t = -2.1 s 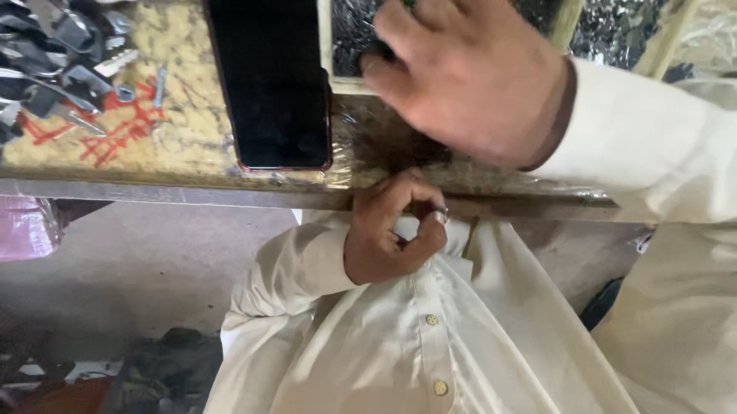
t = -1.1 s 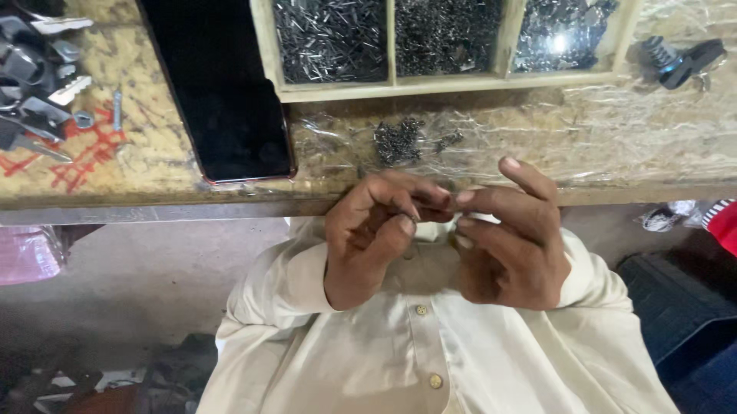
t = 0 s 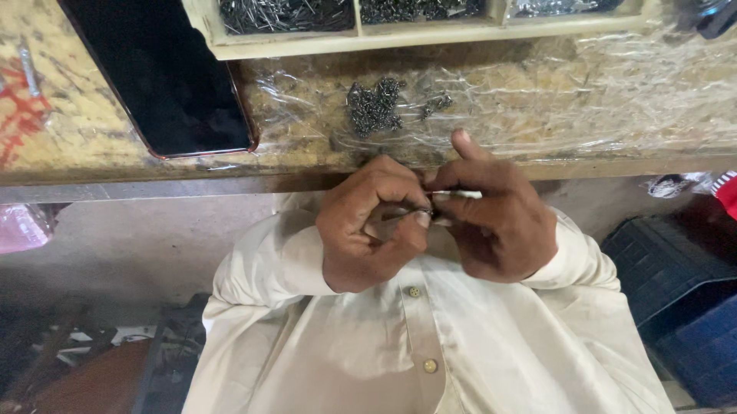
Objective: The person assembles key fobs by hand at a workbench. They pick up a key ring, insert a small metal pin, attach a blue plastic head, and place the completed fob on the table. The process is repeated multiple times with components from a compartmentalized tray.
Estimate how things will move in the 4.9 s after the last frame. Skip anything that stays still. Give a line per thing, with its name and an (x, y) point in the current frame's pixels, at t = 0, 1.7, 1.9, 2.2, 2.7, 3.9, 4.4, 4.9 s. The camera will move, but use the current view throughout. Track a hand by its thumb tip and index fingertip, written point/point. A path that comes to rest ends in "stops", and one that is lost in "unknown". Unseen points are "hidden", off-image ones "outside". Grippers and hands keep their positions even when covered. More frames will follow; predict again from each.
small metal lock insert: (427, 212) (419, 172) (400, 189) (400, 221) hidden hidden hidden hidden
grey metal lock barrel: hidden hidden (327, 20) (435, 205) (438, 218) hidden hidden hidden
left hand: (417, 212)/(419, 201) (407, 175)/(410, 165) (395, 196)/(399, 187) (390, 227)/(395, 219) (413, 222)/(409, 213) (435, 204)/(435, 199) (431, 198)/(431, 194) (421, 204)/(425, 194)

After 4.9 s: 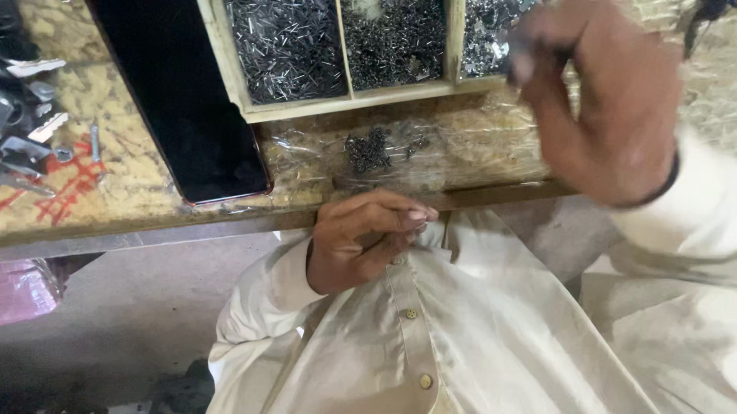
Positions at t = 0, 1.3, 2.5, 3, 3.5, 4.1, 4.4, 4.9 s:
black keys on ring with blue-capped lock: (707, 21) (707, 21) (473, 186) (427, 196) hidden hidden hidden hidden
blue-capped lock cylinder: (518, 63) (424, 238) (403, 228) (415, 232) hidden hidden hidden hidden
left hand: (415, 234)/(417, 223) (402, 232)/(402, 218) (402, 231)/(406, 209) (420, 248)/(407, 207) (406, 248)/(351, 156) (406, 244)/(381, 182) (411, 245)/(389, 187) (418, 244)/(402, 194)
right hand: (526, 36)/(530, 19) (439, 242)/(444, 211) (484, 228)/(498, 196) (435, 254)/(455, 220) unknown

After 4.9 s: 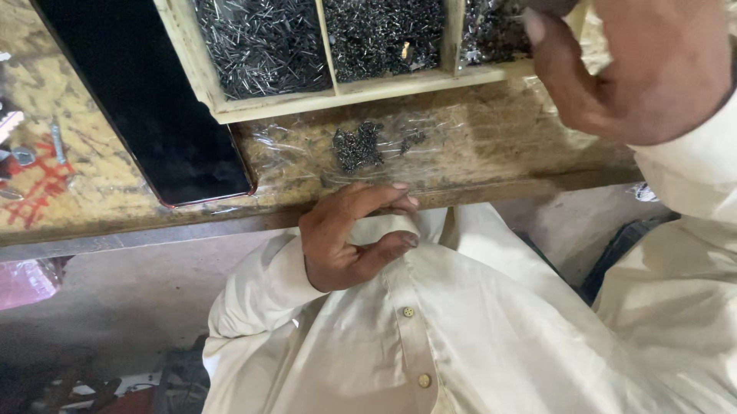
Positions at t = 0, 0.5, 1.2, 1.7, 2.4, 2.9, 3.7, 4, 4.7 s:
small metal lock insert: hidden hidden (412, 257) (386, 248) (397, 244) (417, 235) (399, 237) (397, 216) (398, 208)
left hand: (414, 239)/(397, 188) (395, 257)/(410, 251) (403, 270)/(391, 254) (380, 247)/(384, 242) (391, 240)/(394, 231) (408, 245)/(405, 230) (383, 231)/(381, 220) (394, 217)/(389, 212) (390, 213)/(389, 202)
right hand: (546, 47)/(535, 30) (468, 217)/(466, 187) (495, 165)/(507, 160) (496, 156)/(496, 133) (474, 165)/(470, 156) (452, 236)/(448, 226) (392, 220)/(389, 203) (373, 63)/(357, 49) (341, 28)/(316, 30)

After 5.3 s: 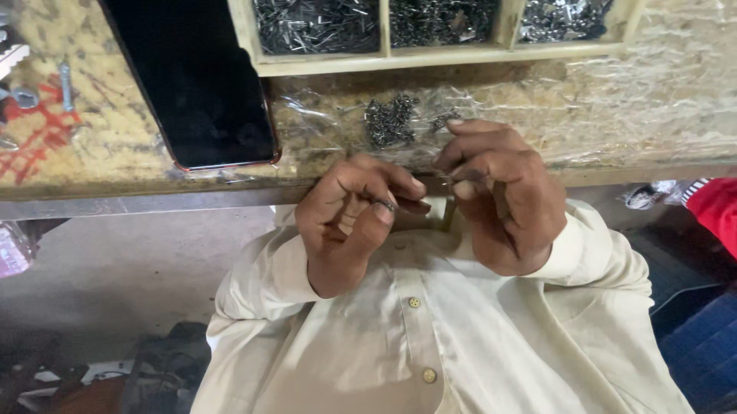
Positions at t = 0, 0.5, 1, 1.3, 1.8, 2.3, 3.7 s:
small metal lock insert: (388, 205) (420, 210) (434, 215) (433, 212) (435, 209) (435, 210) (424, 195)
left hand: (380, 206)/(387, 197) (416, 214)/(416, 210) (424, 216)/(426, 209) (423, 215)/(422, 211) (422, 210)/(423, 203) (423, 210)/(427, 205) (416, 201)/(419, 191)
right hand: (478, 173)/(475, 172) (450, 211)/(454, 212) (456, 215)/(458, 210) (454, 217)/(457, 209) (445, 207)/(451, 198) (447, 205)/(459, 198) (446, 121)/(441, 71)

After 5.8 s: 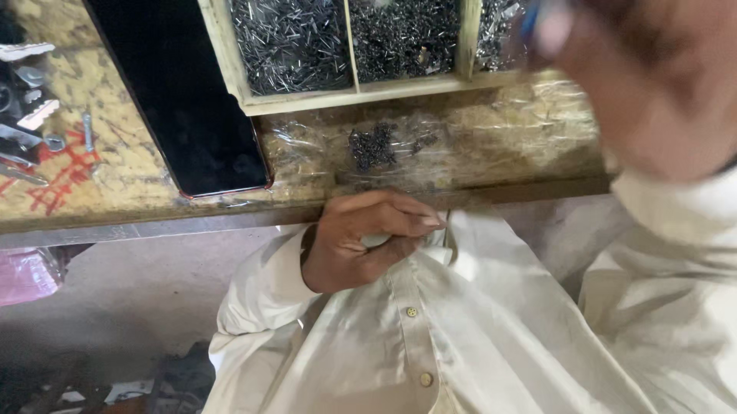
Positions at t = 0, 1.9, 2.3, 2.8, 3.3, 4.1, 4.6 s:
blue-capped lock cylinder: (530, 25) (404, 221) (406, 220) (404, 218) (406, 222) hidden hidden
black-headed keys: hidden hidden (516, 151) (448, 224) (441, 221) (539, 140) (634, 63)
left hand: (422, 232)/(427, 221) (411, 228)/(407, 206) (411, 229)/(408, 206) (411, 227)/(408, 200) (396, 221)/(403, 202) (420, 235)/(405, 182) (424, 264)/(414, 212)

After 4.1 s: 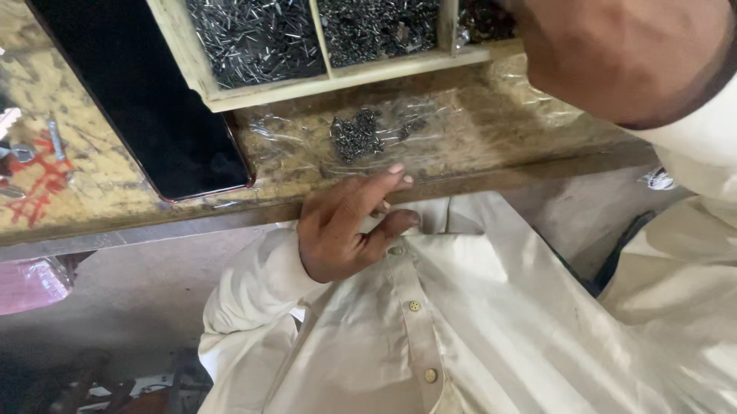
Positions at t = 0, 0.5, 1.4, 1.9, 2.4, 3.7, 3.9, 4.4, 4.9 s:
black-headed keys: (537, 117) (638, 24) (638, 24) (638, 24) (638, 24) (638, 24) hidden hidden hidden
small metal lock insert: hidden hidden hidden (418, 247) (389, 255) (425, 220) (428, 224) (407, 204) (405, 185)
left hand: (417, 223)/(397, 170) (421, 254)/(407, 200) (418, 250)/(409, 202) (404, 251)/(399, 243) (385, 257)/(385, 252) (413, 230)/(410, 223) (412, 234)/(413, 227) (406, 212)/(402, 201) (403, 197)/(403, 185)
right hand: (530, 20)/(525, 11) (484, 192)/(500, 173) (516, 146)/(518, 141) (465, 156)/(451, 116) (494, 148)/(506, 129) (458, 211)/(450, 209) (449, 217)/(451, 209) (357, 95)/(326, 77) (340, 33)/(326, 26)

